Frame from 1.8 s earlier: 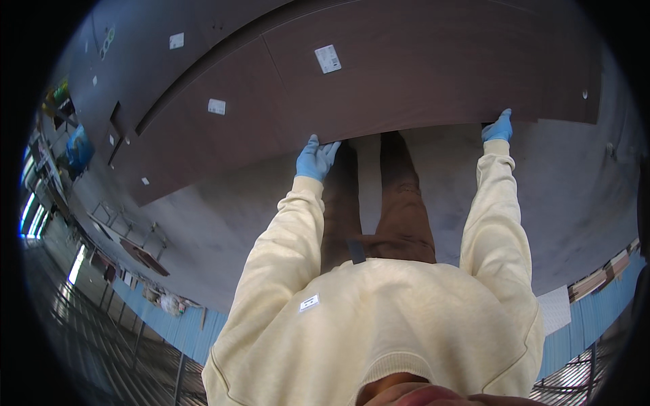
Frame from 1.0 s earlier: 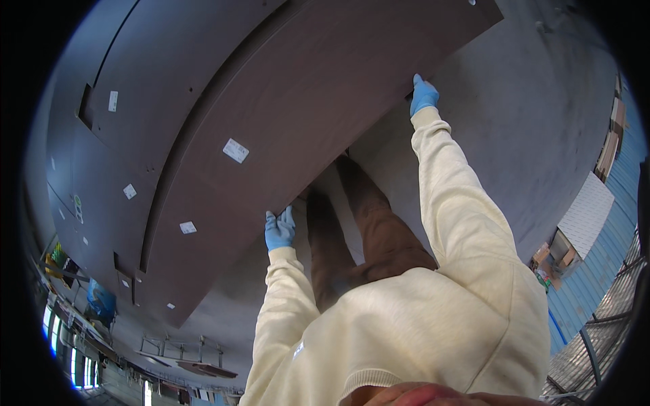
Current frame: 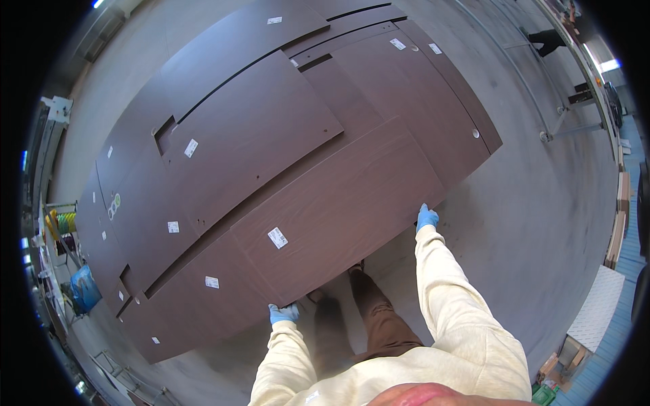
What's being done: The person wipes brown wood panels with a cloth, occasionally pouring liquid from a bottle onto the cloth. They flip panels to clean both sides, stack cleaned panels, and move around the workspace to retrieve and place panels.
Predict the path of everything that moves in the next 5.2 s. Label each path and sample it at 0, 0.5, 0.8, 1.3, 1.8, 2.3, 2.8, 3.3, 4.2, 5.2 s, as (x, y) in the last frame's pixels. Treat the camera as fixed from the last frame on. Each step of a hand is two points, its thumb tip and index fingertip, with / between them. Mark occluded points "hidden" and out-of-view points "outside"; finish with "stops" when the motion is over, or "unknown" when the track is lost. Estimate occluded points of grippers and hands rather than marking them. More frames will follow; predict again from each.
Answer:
left hand: (267, 301)/(278, 292) (263, 325)/(276, 322) (285, 354)/(293, 350) (270, 403)/(274, 397) outside outside outside (162, 403)/(166, 400) (117, 378)/(118, 377) (96, 361)/(98, 360)
right hand: (424, 203)/(422, 210) (404, 217)/(415, 221) (377, 254)/(383, 252) (323, 313)/(327, 308) (239, 335)/(242, 327) (162, 346)/(165, 342) (157, 352)/(159, 347) (120, 347)/(122, 344) (108, 343)/(109, 340) (91, 335)/(92, 334)

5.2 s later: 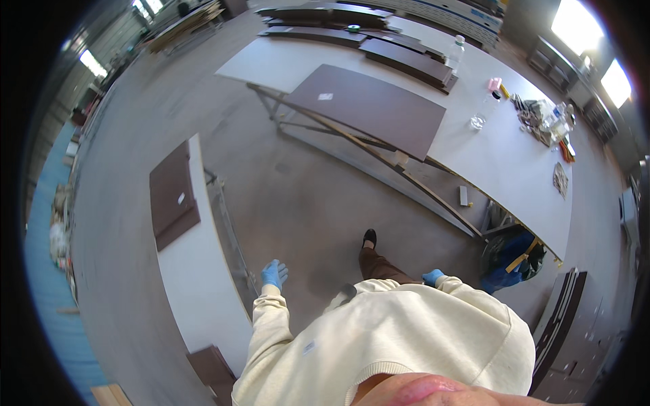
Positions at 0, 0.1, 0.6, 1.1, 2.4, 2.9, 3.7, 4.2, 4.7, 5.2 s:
rectangular brown wood panel with label: (371, 107) (371, 107) (371, 107) (360, 104) (336, 75) stops
left hand: (276, 261)/(280, 262) (283, 243)/(287, 246) (295, 172)/(294, 177) (294, 104)/(300, 110) (205, 88)/(210, 91) (176, 131)/(176, 130) (223, 48)/(224, 51) (211, 54)/(212, 58) (260, 19)/(260, 21) (284, 14)/(283, 16)
right hand: (420, 276)/(421, 279) (417, 262)/(419, 266) (411, 201)/(411, 206) (388, 160)/(382, 163) (238, 93)/(241, 97) (224, 77)/(225, 82) (219, 72)/(219, 76) (239, 29)/(240, 33) (258, 9)/(260, 12) (302, 8)/(304, 8)

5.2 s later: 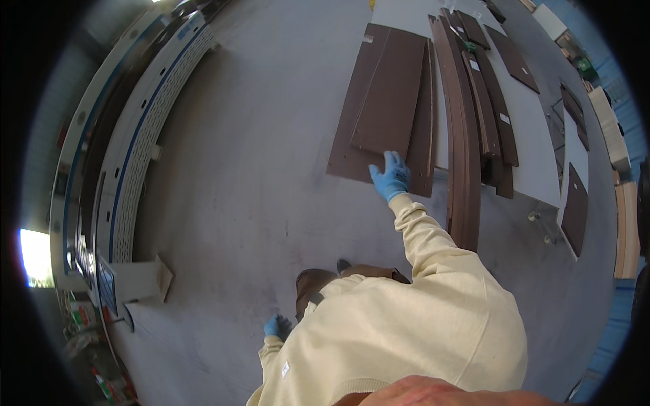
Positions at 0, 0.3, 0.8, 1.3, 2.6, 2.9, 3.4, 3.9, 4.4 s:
narrow brown wood panel: (392, 91) (393, 89) (392, 84) (384, 68) (391, 8) (395, 9) (398, 4) stops
notched brown wood panel with groove: (355, 117) (355, 117) (355, 117) (355, 117) (355, 117) (355, 117) (355, 117) (381, 104) (371, 103)
left hand: (274, 311)/(280, 312) (235, 269)/(237, 273) (300, 97)/(302, 100) (362, 85)/(361, 99) (380, 5)/(379, 15) (386, 7)/(384, 14) (370, 15)/(369, 18) (366, 51)/(364, 66) (358, 50)/(351, 68)
right hand: (374, 168)/(387, 154) (410, 155)/(430, 154) (386, 140)/(413, 141) (364, 115)/(388, 116) (392, 37)/(399, 41) (390, 59)/(395, 62) (416, 108)/(424, 116) (426, 109)/(435, 120) (422, 103)/(425, 117)

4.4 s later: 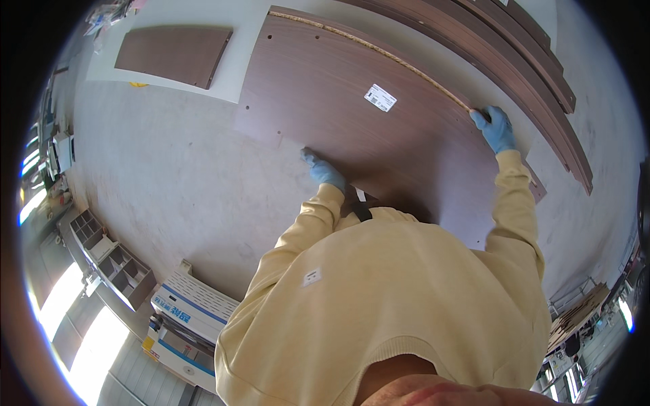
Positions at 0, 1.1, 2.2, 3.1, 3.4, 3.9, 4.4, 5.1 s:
notched brown wood panel with groove: (381, 137) (170, 210) (121, 216) (78, 146) (74, 131) (67, 108) (65, 95) (64, 77)
left hand: (302, 148)/(317, 153) (167, 210)/(169, 188) (147, 241)/(142, 232) (84, 181)/(84, 175) (77, 160)/(79, 156) (68, 135)/(68, 135) (66, 118)/(66, 117) (64, 96)/(64, 96)
right hand: (470, 112)/(484, 118) (140, 295)/(137, 294) (86, 234)/(83, 222) (62, 138)/(64, 130) (59, 123)/(61, 116) (56, 101)/(58, 96) unknown

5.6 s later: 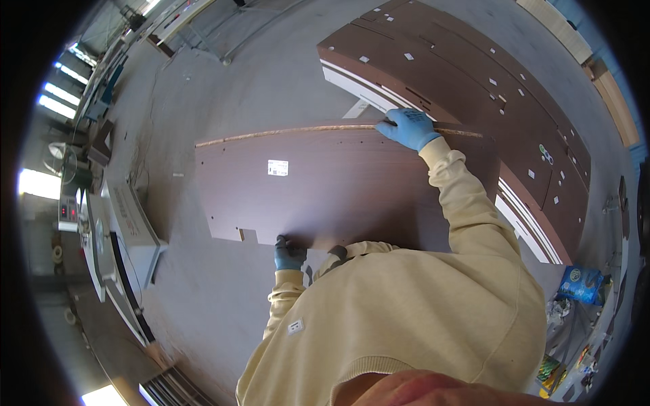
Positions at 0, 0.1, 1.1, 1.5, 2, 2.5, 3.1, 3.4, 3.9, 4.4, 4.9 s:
notched brown wood panel with groove: (345, 185) (341, 159) (299, 38) (328, 25) (353, 28) (365, 27) (376, 0) outside (357, 8) (366, 31) (364, 37)
left hand: (280, 234)/(286, 233) (272, 204)/(278, 203) (254, 56)/(257, 58) (299, 21)/(301, 23) (346, 15)/(344, 16) (364, 12)/(363, 17) outside outside (389, 0)/(396, 5) (383, 37)/(391, 44) (381, 45)/(387, 52)
right hand: (380, 126)/(393, 124) (375, 102)/(388, 103) (329, 11)/(338, 15) (366, 21)/(374, 28) (377, 35)/(379, 42) (379, 39)/(379, 46) (368, 17)/(366, 23) (348, 5)/(346, 11) (334, 0)/(333, 4) (365, 8)/(364, 8) (367, 14)/(366, 14)

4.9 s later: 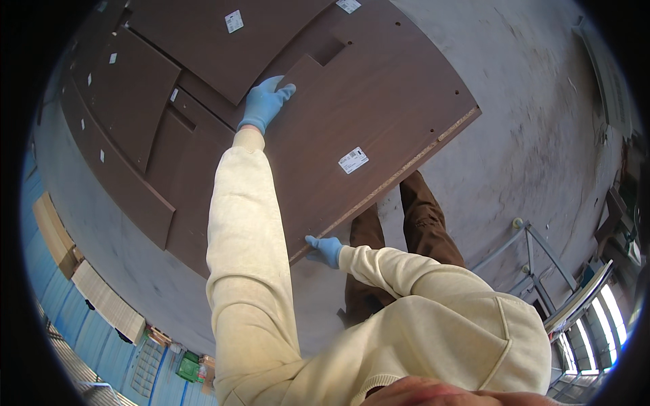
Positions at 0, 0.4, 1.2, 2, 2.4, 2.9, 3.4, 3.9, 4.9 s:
notched brown wood panel with groove: (327, 144) (326, 148) (327, 141) (355, 123) (354, 122) (371, 117) (365, 119) (368, 115) (276, 200)
left hand: (293, 86)/(282, 76) (283, 90)/(277, 82) (352, 69)/(324, 45) (357, 48)/(332, 50) (359, 48)/(331, 50) (358, 45)/(329, 47) (354, 45)/(319, 44) (359, 43)/(329, 43) (288, 243)/(293, 239)
right hand: (306, 236)/(308, 243) (307, 236)/(308, 247) (440, 142)/(436, 138) (439, 127)/(433, 130) (438, 126)/(431, 136) (461, 104)/(470, 96) (450, 103)/(448, 95) (453, 102)/(450, 93) (319, 191)/(295, 178)

